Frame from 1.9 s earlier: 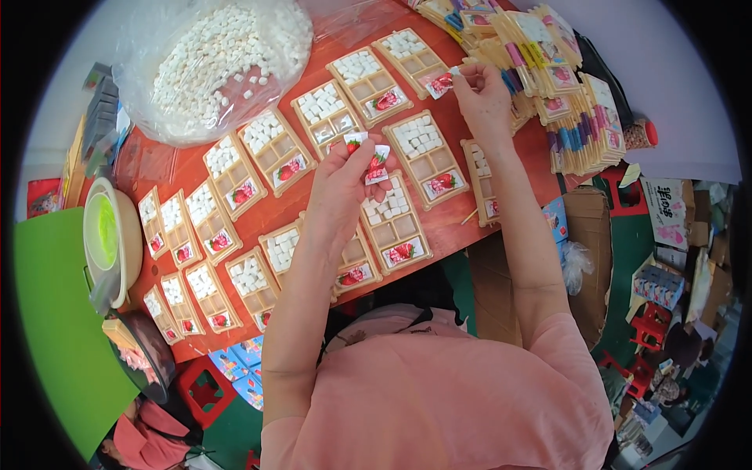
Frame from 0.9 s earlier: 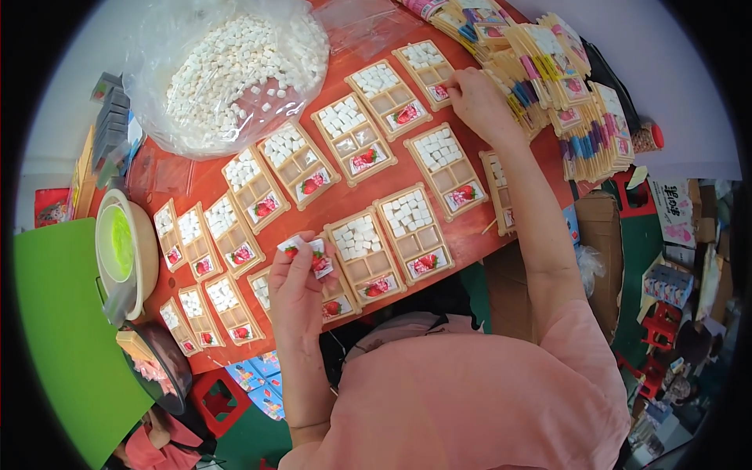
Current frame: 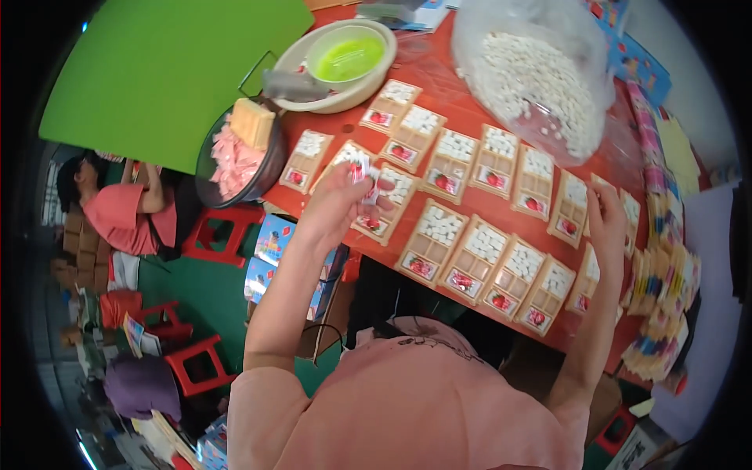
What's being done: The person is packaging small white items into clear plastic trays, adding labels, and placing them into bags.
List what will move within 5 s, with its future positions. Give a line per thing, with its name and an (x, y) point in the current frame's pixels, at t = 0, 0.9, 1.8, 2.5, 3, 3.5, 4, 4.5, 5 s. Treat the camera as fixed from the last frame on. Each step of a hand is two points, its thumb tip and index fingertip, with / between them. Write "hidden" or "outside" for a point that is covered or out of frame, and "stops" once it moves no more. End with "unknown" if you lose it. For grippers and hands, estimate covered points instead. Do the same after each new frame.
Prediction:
bunch of strawberry-print packets: (363, 181) (249, 66) hidden hidden hidden hidden hidden hidden hidden
clear plastic lid: hidden hidden hidden hidden (603, 366) (604, 321) (604, 318) (598, 322) (598, 322)
clear plastic lid: hidden hidden hidden hidden hidden hidden hidden (630, 158) (620, 145)
left hand: (368, 177)/(374, 169) (249, 62)/(252, 61) (359, 213)/(361, 204) (373, 243)/(378, 230) (521, 361)/(540, 354) (551, 350)/(566, 340) (558, 335)/(573, 323) (561, 327)/(582, 299) (562, 330)/(580, 299)
right hand: (590, 193)/(588, 186) (570, 300)/(569, 291) (428, 95)/(444, 79) (503, 149)/(526, 121) (590, 373)/(608, 366) (583, 327)/(608, 323) (580, 324)/(599, 324) (628, 211)/(635, 206) (629, 159)/(637, 148)

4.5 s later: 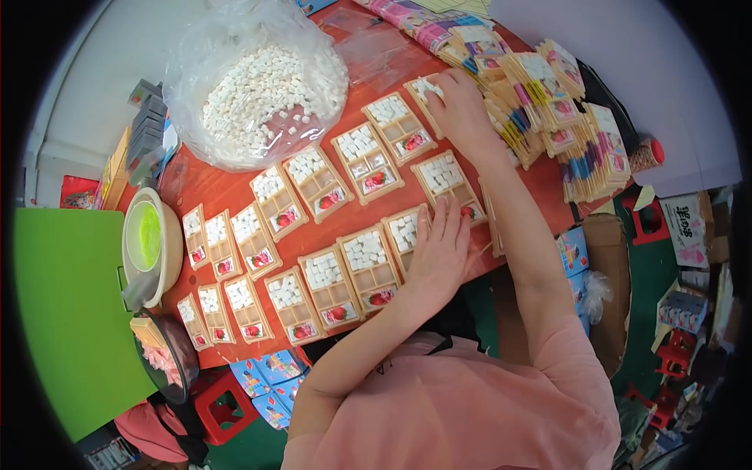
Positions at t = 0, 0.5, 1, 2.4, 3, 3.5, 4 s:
clear plastic lid: (493, 221) (493, 221) hidden (505, 200) (520, 219) stops
clear plastic lid: (378, 56) (373, 53) (370, 65) (457, 185) (448, 175) (460, 191) (460, 191)
left hand: (473, 253)/(465, 213) (469, 260)/(457, 220) (461, 260)/(448, 224) (464, 230)/(468, 208) (464, 233)/(466, 214) (466, 243)/(468, 221) (446, 252)/(444, 230)
right hand: (428, 97)/(431, 84) (398, 50)/(395, 34) (382, 57)/(386, 47) (498, 217)/(508, 192) (450, 172)/(445, 152) (412, 63)/(408, 52) (388, 60)/(356, 35)

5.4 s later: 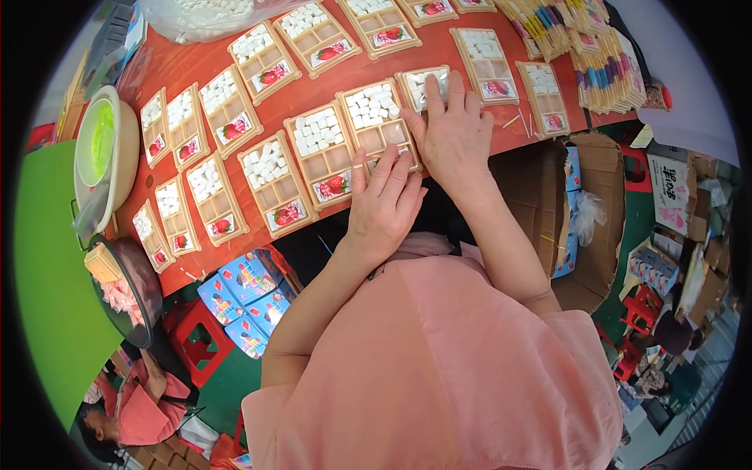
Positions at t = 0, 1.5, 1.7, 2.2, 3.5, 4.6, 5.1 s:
clear plastic lid: (427, 94) (448, 100) stops
clear plastic lid: hidden (487, 54) (501, 65) (483, 72) (384, 142) (373, 116) (397, 132)
beige tray of white candies: (427, 96) (427, 96) (427, 96) (427, 96) (440, 100) (458, 105) (458, 105)
beige tray of white candies: (376, 125) (376, 125) (376, 125) (376, 125) (392, 129) (373, 118) (397, 132)
left hand: (420, 193)/(414, 175) (462, 81)/(453, 65) (490, 106)/(483, 89) (407, 185)/(396, 159) (400, 189)/(395, 171) (411, 182)/(409, 159) (413, 189)/(402, 169)
right hand: (410, 116)/(435, 83) (515, 55)/(506, 54) (526, 68)/(515, 65) (519, 74)/(508, 71) (424, 118)/(425, 107) (382, 105)/(368, 83) outside

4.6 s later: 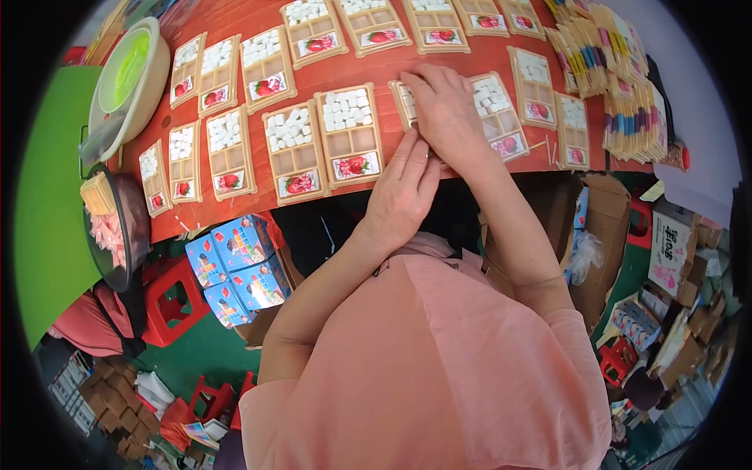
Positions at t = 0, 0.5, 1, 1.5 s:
clear plastic lid: (408, 108) (427, 129) stops
beige tray of white candies: (408, 110) (427, 129) stops
left hand: (430, 181)/(434, 157) (430, 187)/(425, 166) (413, 172)/(406, 154) (396, 176)/(387, 156)
right hand: (420, 100)/(411, 76) outside outside outside

